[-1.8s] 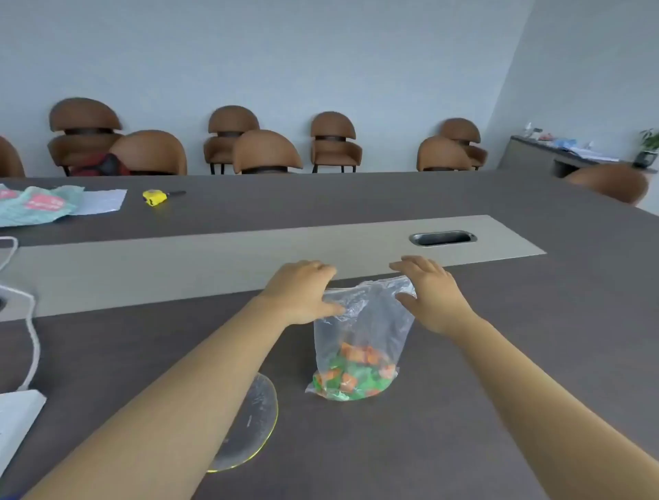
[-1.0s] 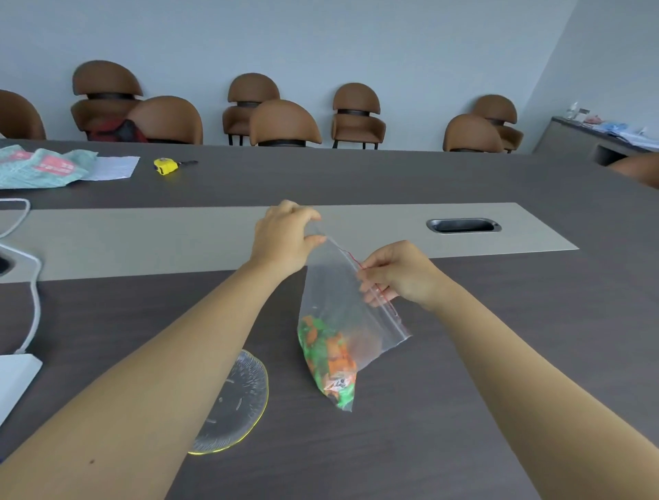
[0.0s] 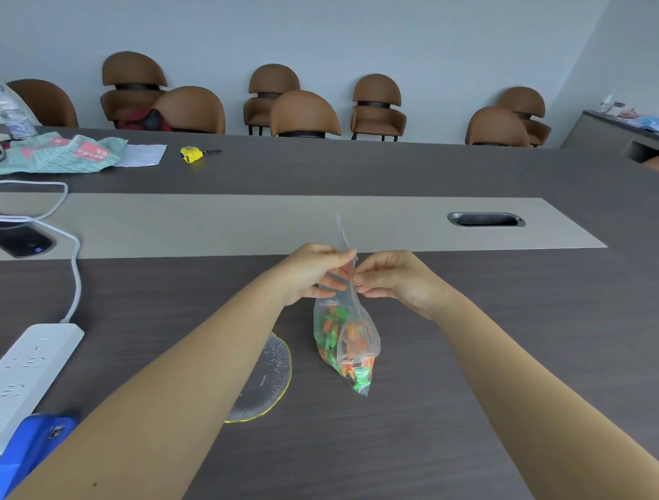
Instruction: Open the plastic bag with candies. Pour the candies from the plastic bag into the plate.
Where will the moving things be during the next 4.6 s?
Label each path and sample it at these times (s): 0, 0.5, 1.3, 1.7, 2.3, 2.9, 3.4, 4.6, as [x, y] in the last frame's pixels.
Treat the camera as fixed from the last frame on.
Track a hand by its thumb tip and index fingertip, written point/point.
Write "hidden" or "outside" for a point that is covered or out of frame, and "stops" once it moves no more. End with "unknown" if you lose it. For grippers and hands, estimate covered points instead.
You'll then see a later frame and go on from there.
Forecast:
clear plastic zip bag: [347, 318] [348, 316] [351, 309] [342, 291] [316, 285] [312, 309] [311, 310] [234, 409]
orange and green wrapped candies: [345, 346] [346, 345] [349, 344] [339, 341] [309, 335] [306, 357] [317, 362] [235, 465]
left hand: [358, 250]/[357, 267] [360, 261]/[361, 271] [346, 251]/[352, 257] [289, 228]/[292, 234] [330, 289]/[315, 253] [288, 270]/[292, 276] [294, 325]/[299, 332] [199, 436]/[192, 431]
right hand: [351, 278]/[351, 278] [345, 279]/[358, 276] [361, 253]/[362, 260] [402, 238]/[399, 244] [371, 241]/[373, 238] [351, 287]/[369, 270] [340, 298]/[348, 312] [263, 441]/[257, 418]

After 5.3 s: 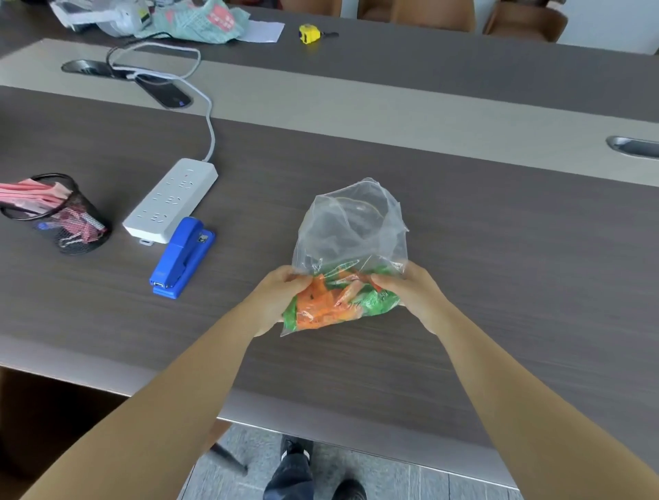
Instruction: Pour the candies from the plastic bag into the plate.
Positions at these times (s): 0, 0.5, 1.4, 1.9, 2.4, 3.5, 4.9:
clear plastic zip bag: [347, 258] [344, 250] [346, 229] [345, 238] [353, 223] [353, 208] [352, 203]
orange and green wrapped candies: [338, 299] [338, 287] [352, 254] [355, 260] [350, 236] [348, 226] [346, 231]
left hand: [313, 276]/[318, 277] [327, 268]/[335, 268] [328, 250]/[336, 237] [323, 244]/[331, 240] [326, 204]/[335, 202] [322, 169]/[302, 167] [318, 163]/[316, 168]
right hand: [370, 278]/[369, 272] [366, 263]/[357, 268] [371, 245]/[365, 247] [389, 243]/[380, 248] [398, 212]/[395, 219] [404, 196]/[423, 189] [401, 171]/[411, 164]

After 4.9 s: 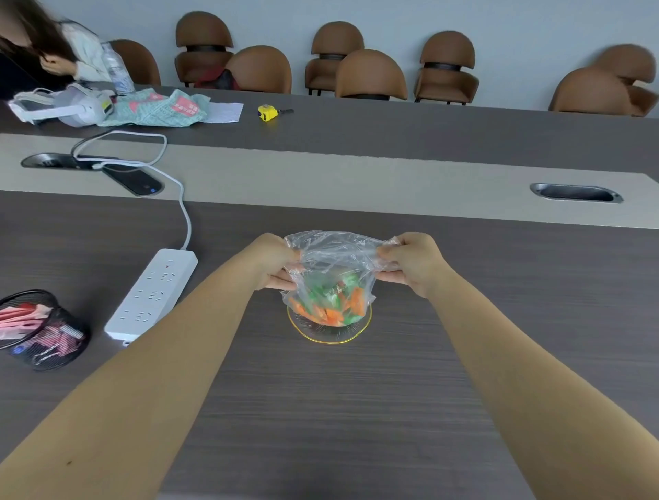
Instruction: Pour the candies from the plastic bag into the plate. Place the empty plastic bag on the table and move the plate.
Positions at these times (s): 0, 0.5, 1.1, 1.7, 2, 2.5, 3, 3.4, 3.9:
clear plastic zip bag: [332, 274] [333, 270] [335, 256] [370, 227] [435, 252] [442, 328] [465, 327] stops
gold-rimmed glass plate: [329, 310] [329, 310] [329, 310] [329, 310] [329, 310] [329, 310] [329, 310] [329, 302] [331, 235]
orange and green wrapped candies: [329, 302] [330, 309] [329, 308] [332, 309] [332, 309] [332, 309] [332, 309] [329, 302] [331, 236]
left hand: [302, 256]/[298, 257] [299, 238]/[298, 237] [293, 212]/[294, 211] [334, 198]/[335, 194] [415, 270]/[415, 255] [440, 404]/[427, 346] [333, 349]/[295, 294] [330, 339]/[292, 284] [331, 260]/[302, 226]
right hand: [376, 256]/[384, 253] [375, 241]/[379, 236] [376, 214]/[381, 209] [432, 199]/[440, 193] [514, 277]/[506, 269] [516, 397]/[506, 362] [404, 332]/[402, 305] [366, 303]/[363, 304] [348, 249]/[347, 240]

